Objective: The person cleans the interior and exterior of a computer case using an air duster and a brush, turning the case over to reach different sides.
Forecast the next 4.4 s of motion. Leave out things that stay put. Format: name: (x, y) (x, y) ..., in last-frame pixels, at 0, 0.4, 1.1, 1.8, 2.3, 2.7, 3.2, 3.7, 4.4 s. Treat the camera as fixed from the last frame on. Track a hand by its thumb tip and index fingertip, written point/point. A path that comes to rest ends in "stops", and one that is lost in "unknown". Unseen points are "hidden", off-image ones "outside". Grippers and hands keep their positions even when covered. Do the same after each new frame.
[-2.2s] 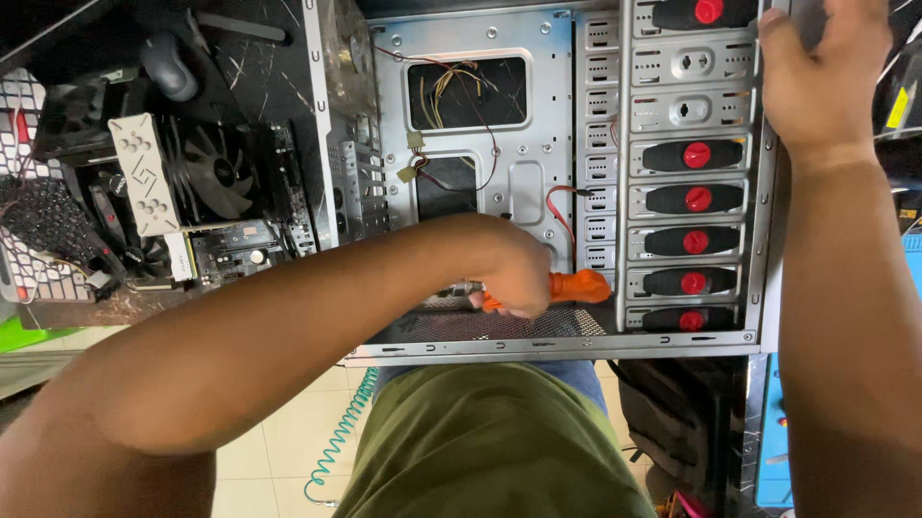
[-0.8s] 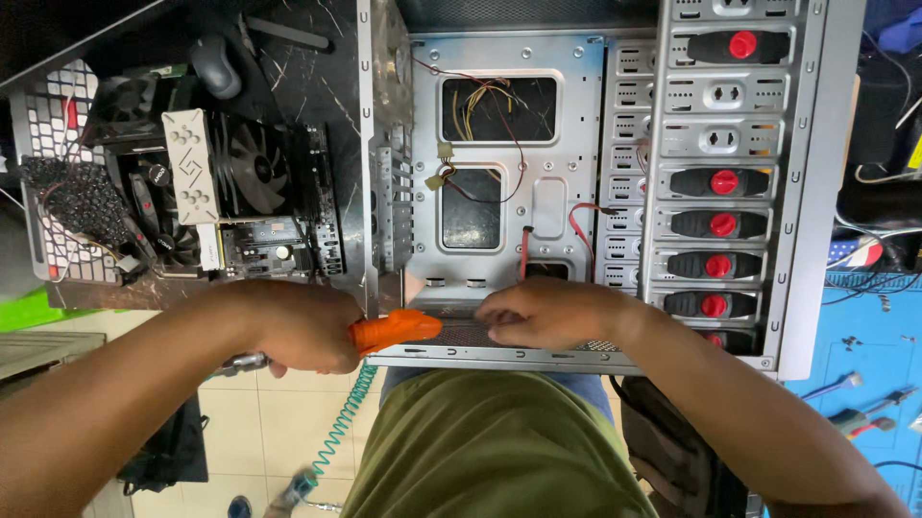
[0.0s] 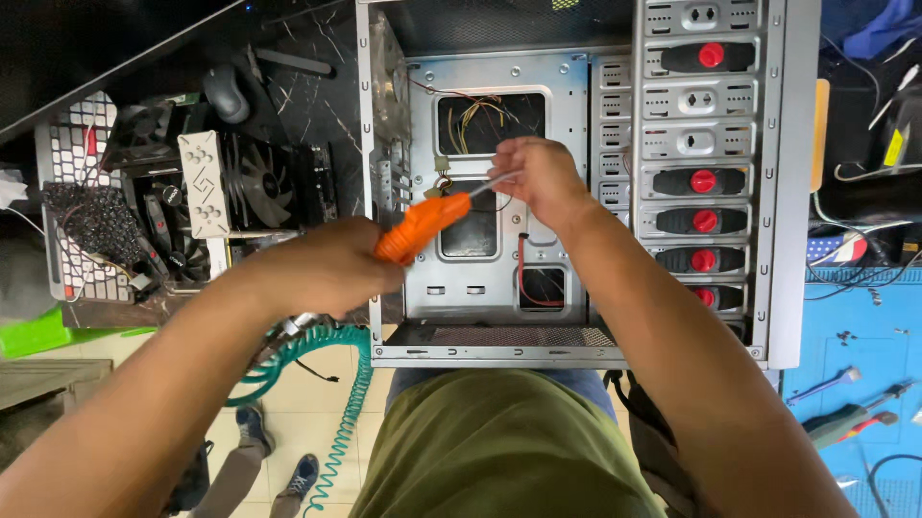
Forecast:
orange air duster gun with coiled hose: (418, 230) (422, 204) (513, 184) (506, 168) (502, 183) (500, 160) (503, 194) (514, 236) (537, 307)
left hand: (399, 286)/(388, 299) (449, 264)/(442, 266) (505, 283)/(519, 266) (357, 207)/(360, 187) (379, 210)/(366, 189) stops
right hand: (514, 162)/(500, 152) (485, 153)/(481, 168) (501, 177)/(494, 188) (480, 194)/(486, 192) (482, 205)/(485, 212) (480, 190)/(483, 193) (486, 228)/(493, 231) (505, 272)/(511, 276) (534, 341)/(549, 341)

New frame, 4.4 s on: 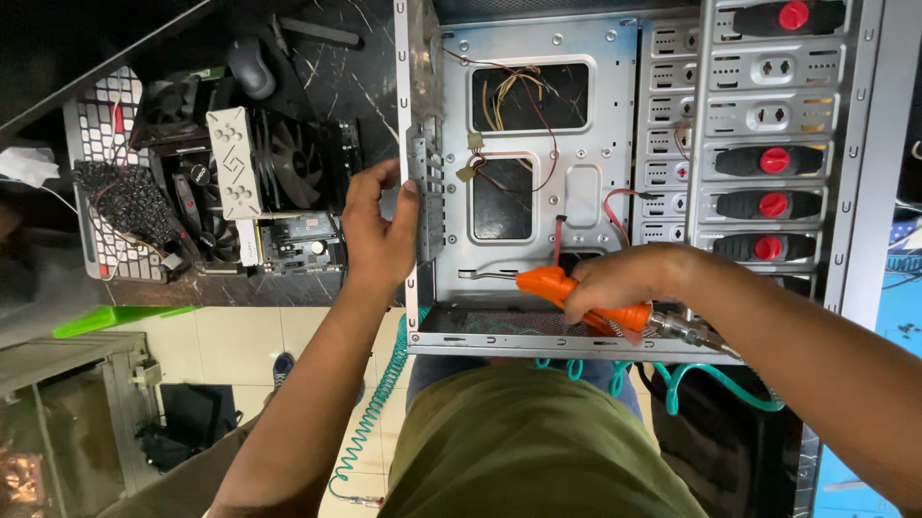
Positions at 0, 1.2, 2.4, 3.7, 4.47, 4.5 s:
orange air duster gun with coiled hose: (573, 295) (544, 215) (544, 232) (539, 162) (568, 177) (569, 176)
left hand: (409, 192)/(400, 173) (405, 187)/(408, 157) (402, 168)/(409, 157) stops
right hand: (570, 332)/(584, 331) (540, 258)/(537, 268) (541, 273)/(538, 279) (526, 202)/(522, 202) (549, 204)/(550, 203) (550, 210)/(551, 208)

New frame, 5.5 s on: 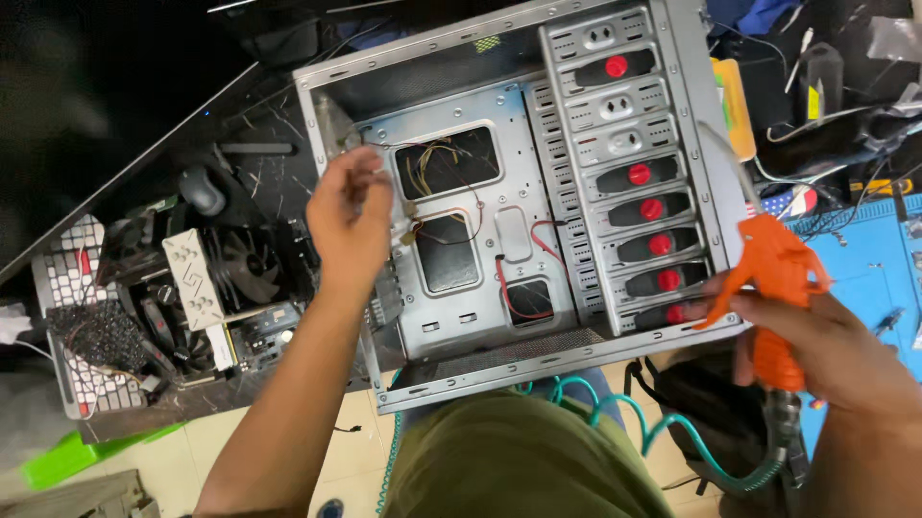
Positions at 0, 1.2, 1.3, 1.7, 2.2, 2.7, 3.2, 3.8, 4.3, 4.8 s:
silver computer case: (530, 209) (507, 184) (515, 182) (501, 196) (586, 189) (643, 127) (531, 116) (510, 98) (533, 109) (552, 112)
orange air duster gun with coiled hose: (775, 295) (801, 324) (796, 326) (754, 334) (786, 362) (747, 359) (720, 379) (722, 394) (709, 404) (739, 386)
left hand: (381, 185)/(375, 161) (546, 134)/(502, 138) (557, 107)/(531, 112) (552, 82)/(553, 91) (670, 93)/(668, 84) (605, 158)/(587, 200) (411, 170)/(426, 211) (415, 188)/(412, 188) (446, 182)/(428, 199) (466, 128)/(440, 174)
right hand: (734, 305)/(708, 296) (774, 337)/(742, 335) (769, 337)/(737, 335) (733, 340)/(708, 340) (763, 357)/(734, 362) (721, 358)/(709, 346) (689, 384)/(670, 354) (699, 412)/(694, 419) (690, 430)/(669, 412) (708, 414)/(702, 420)

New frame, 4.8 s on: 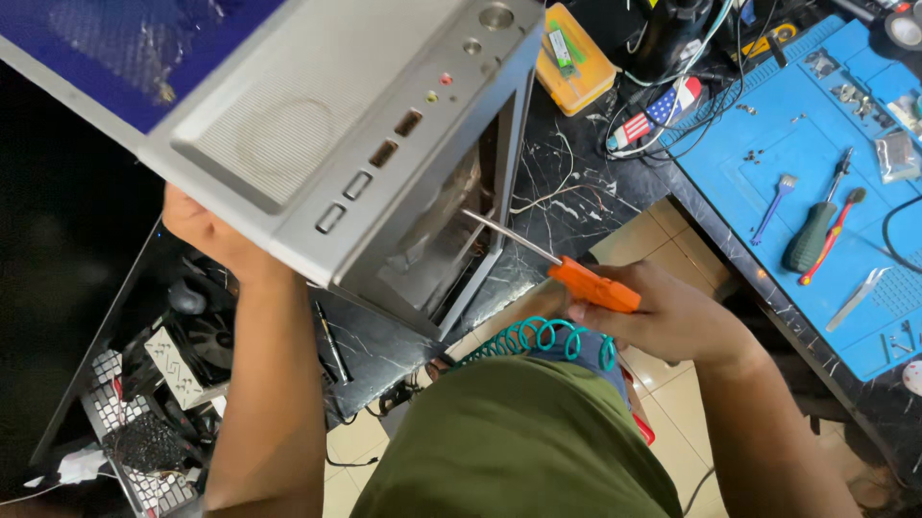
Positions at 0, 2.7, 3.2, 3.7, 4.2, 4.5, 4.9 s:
silver computer case: (310, 122) (384, 237) (385, 224) (385, 224) (385, 224) (379, 220) (379, 231)
orange air duster gun with coiled hose: (594, 285) (550, 304) (546, 301) (555, 300) (563, 300) (565, 296) (571, 309)
black drive bay clip with red knob: hidden (407, 376) (407, 376) (399, 356) (380, 343) (371, 337) (371, 337)
left hand: (224, 163)/(218, 204) (253, 281)/(249, 290) (387, 315)/(373, 310) (417, 338)/(389, 316) (410, 346)/(356, 331) (415, 322)/(347, 320) (408, 341)/(346, 337)
right hand: (569, 321)/(580, 330) (535, 322)/(526, 303) (541, 325)/(558, 329) (545, 320)/(566, 324) (550, 317)/(566, 320) (550, 316)/(560, 318) (554, 326)/(563, 329)

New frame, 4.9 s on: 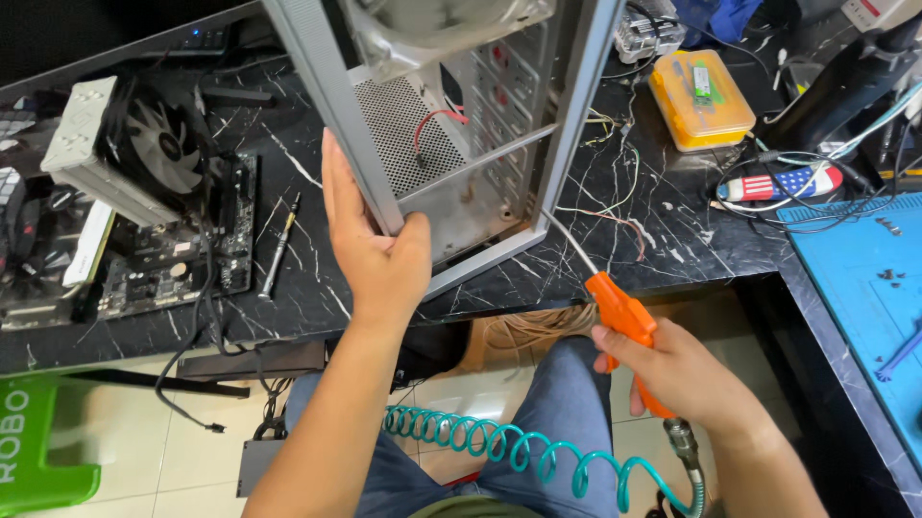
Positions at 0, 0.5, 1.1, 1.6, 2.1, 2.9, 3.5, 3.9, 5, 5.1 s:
silver computer case: (449, 101) (456, 109) (454, 112) (456, 111) (457, 107) (457, 112) (457, 106) (411, 107) (414, 84) (407, 82)
orange air duster gun with coiled hose: (628, 328) (557, 310) (550, 305) (548, 277) (545, 260) (549, 294) (602, 366) (569, 367) (403, 380) (394, 372)
left hand: (406, 229)/(340, 144) (416, 230)/(349, 159) (419, 228)/(356, 162) (420, 228)/(354, 159) (417, 224)/(354, 159) (414, 238)/(351, 159) (414, 240)/(353, 159) (358, 293)/(342, 251) (297, 178)/(286, 160) (290, 175)/(282, 156)
right hand: (597, 339)/(599, 358) (537, 332)/(555, 359) (524, 327)/(542, 360) (523, 286)/(537, 300) (520, 273)/(531, 286) (523, 310)/(528, 335) (571, 367)/(569, 347) (540, 378)/(524, 358) (377, 397)/(384, 371) (369, 390)/(376, 365)

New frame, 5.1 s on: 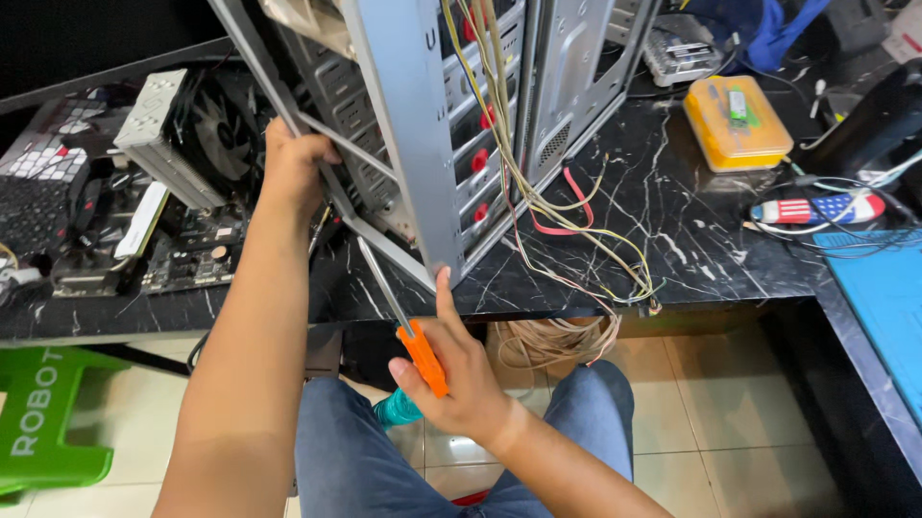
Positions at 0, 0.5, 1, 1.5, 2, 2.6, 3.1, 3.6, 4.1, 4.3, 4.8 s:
silver computer case: (454, 86) (452, 78) (460, 18) outside outside outside outside outside outside outside outside
orange air duster gun with coiled hose: (422, 357) (381, 309) (355, 278) (348, 269) (429, 225) (457, 39) (447, 31) (451, 32) (445, 31) (433, 42) (494, 61)
left hand: (338, 165)/(332, 146) (328, 113)/(321, 88) (262, 74)/(244, 55) (277, 46)/(296, 58) (254, 37)/(284, 24) (260, 43)/(288, 78) (265, 45)/(294, 72) (251, 40)/(291, 70) outside outside outside
right hand: (398, 371)/(404, 350) (357, 326)/(370, 319) (332, 301)/(341, 283) (330, 293)/(337, 286) (392, 249)/(391, 238) (422, 37)/(413, 94) (414, 26)/(400, 72) (418, 27)/(399, 67) (406, 28)/(396, 68) (397, 37)/(393, 88) (463, 60)/(458, 108)

